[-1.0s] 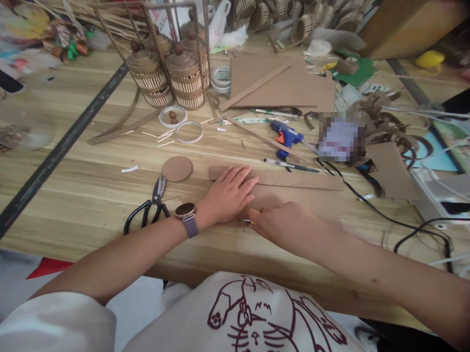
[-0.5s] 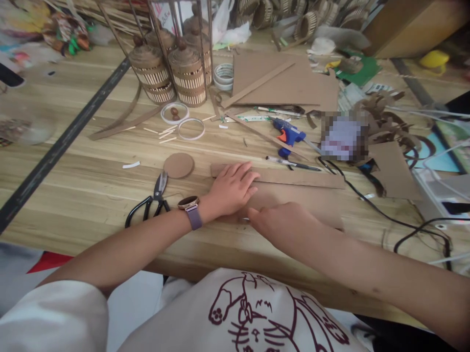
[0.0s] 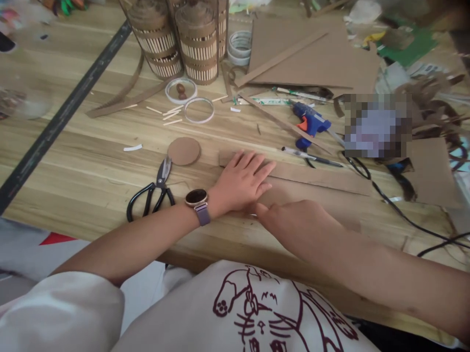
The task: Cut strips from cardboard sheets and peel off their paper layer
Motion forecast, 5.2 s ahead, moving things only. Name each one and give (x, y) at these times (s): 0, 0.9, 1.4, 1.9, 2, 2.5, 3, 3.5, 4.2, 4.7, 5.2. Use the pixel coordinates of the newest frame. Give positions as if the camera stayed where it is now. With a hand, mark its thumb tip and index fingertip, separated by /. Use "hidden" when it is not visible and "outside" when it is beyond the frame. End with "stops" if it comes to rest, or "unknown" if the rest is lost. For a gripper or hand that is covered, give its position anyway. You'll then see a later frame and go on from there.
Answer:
yellow and black utility knife: (256, 216) (272, 219) (280, 220) (312, 223) (288, 219) (260, 215) (259, 214) (262, 216) (319, 216) (251, 211) (247, 212)

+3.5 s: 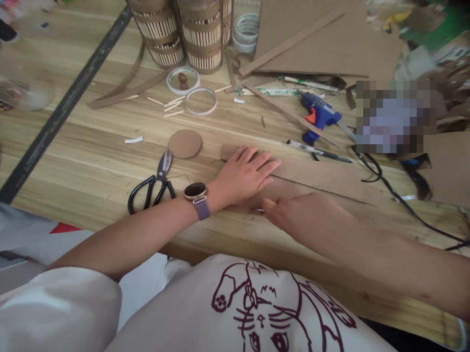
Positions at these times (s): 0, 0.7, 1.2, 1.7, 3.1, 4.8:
yellow and black utility knife: (264, 211) (323, 212) (252, 206) (248, 207) (301, 216) (322, 221)
right hand: (297, 210)/(282, 216) (314, 215)/(307, 206) (258, 206)/(264, 207) (260, 204)/(260, 206) (301, 213)/(294, 213) (317, 217)/(305, 212)

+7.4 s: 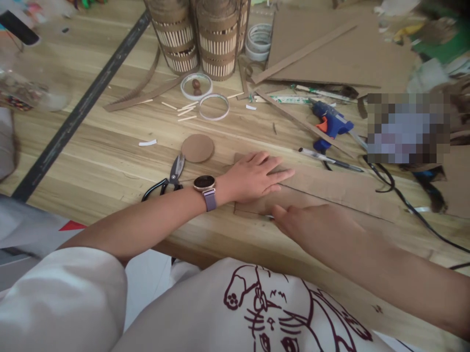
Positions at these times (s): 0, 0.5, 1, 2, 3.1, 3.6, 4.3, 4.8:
yellow and black utility knife: (273, 218) (258, 215) (247, 212) hidden (245, 213) (298, 224) (392, 238) (444, 244)
right hand: (310, 221)/(286, 221) (278, 212)/(274, 215) (276, 210)/(268, 215) unknown

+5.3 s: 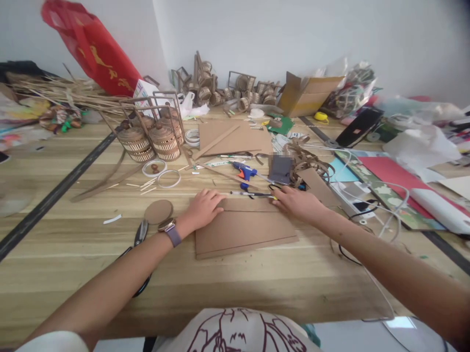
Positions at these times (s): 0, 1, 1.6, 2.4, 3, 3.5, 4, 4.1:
yellow and black utility knife: (275, 199) (281, 188) stops
long brown cardboard sheet: (244, 232) (243, 231) (247, 221) (246, 222) (206, 223) (226, 239) stops
left hand: (221, 208)/(226, 198) (210, 261)/(215, 232) (198, 216)/(201, 220) (206, 224)/(204, 226) (251, 246)/(249, 255) (224, 271)/(226, 261) (222, 265)/(222, 268) (222, 267)/(223, 268)
right hand: (272, 200)/(275, 198) (287, 239)/(287, 227) (295, 223)/(283, 226) (291, 222)/(282, 217) (250, 256)/(244, 247) (267, 261)/(266, 261) (262, 250)/(263, 250) (262, 218)/(259, 221)

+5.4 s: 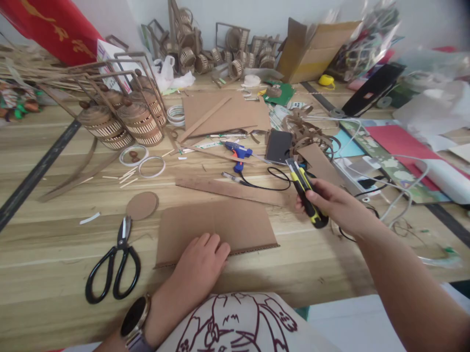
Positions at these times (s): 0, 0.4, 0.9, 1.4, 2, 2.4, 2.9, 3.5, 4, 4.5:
yellow and black utility knife: (305, 191) (314, 239) (311, 241) (295, 236) (299, 246) (299, 245) (302, 249) (301, 241) (305, 246) (290, 260)
long brown cardboard sheet: (215, 230) (214, 231) (214, 231) (214, 229) (215, 228) (215, 231) (215, 232) (215, 246) stops
left hand: (220, 261)/(219, 259) (218, 261)/(216, 262) (221, 261)/(217, 262) (220, 248)/(221, 252) (212, 248)/(224, 245) (216, 250)/(226, 246) (217, 253)/(228, 248) (245, 264)/(271, 230) (250, 264)/(275, 231) (252, 263)/(276, 233)
right hand: (302, 190)/(299, 194) (316, 238)/(298, 228) (306, 238)/(317, 256) (303, 243)/(289, 228) (311, 255)/(293, 235) (310, 256)/(294, 235) (313, 260)/(297, 236) (310, 249)/(293, 229) (314, 254)/(296, 234) (299, 274)/(284, 248)

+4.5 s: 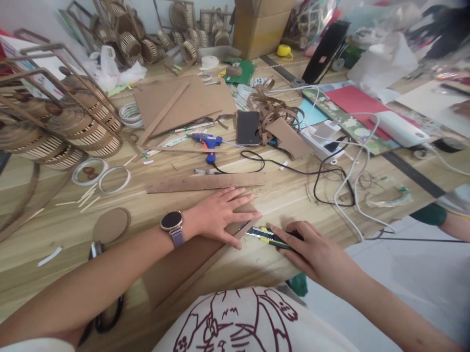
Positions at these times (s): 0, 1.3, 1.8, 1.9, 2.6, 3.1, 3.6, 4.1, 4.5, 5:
yellow and black utility knife: (273, 239) (264, 243) (263, 238) (263, 237) (264, 233) (257, 207) (260, 202) (260, 210) (255, 223) (255, 225)
long brown cardboard sheet: (200, 247) (202, 232) (202, 231) stops
left hand: (240, 251)/(259, 215) (202, 265)/(224, 244) (205, 259)/(213, 223) (205, 258)/(213, 222) (209, 254)/(214, 218) unknown
right hand: (284, 248)/(268, 227) (273, 254)/(261, 231) (272, 248)/(260, 226) (272, 247)/(260, 225) (272, 244)/(260, 221) (267, 215)/(257, 200) (269, 208)/(257, 194) (267, 217)/(255, 202) (263, 229)/(250, 212) (262, 233)/(249, 215)

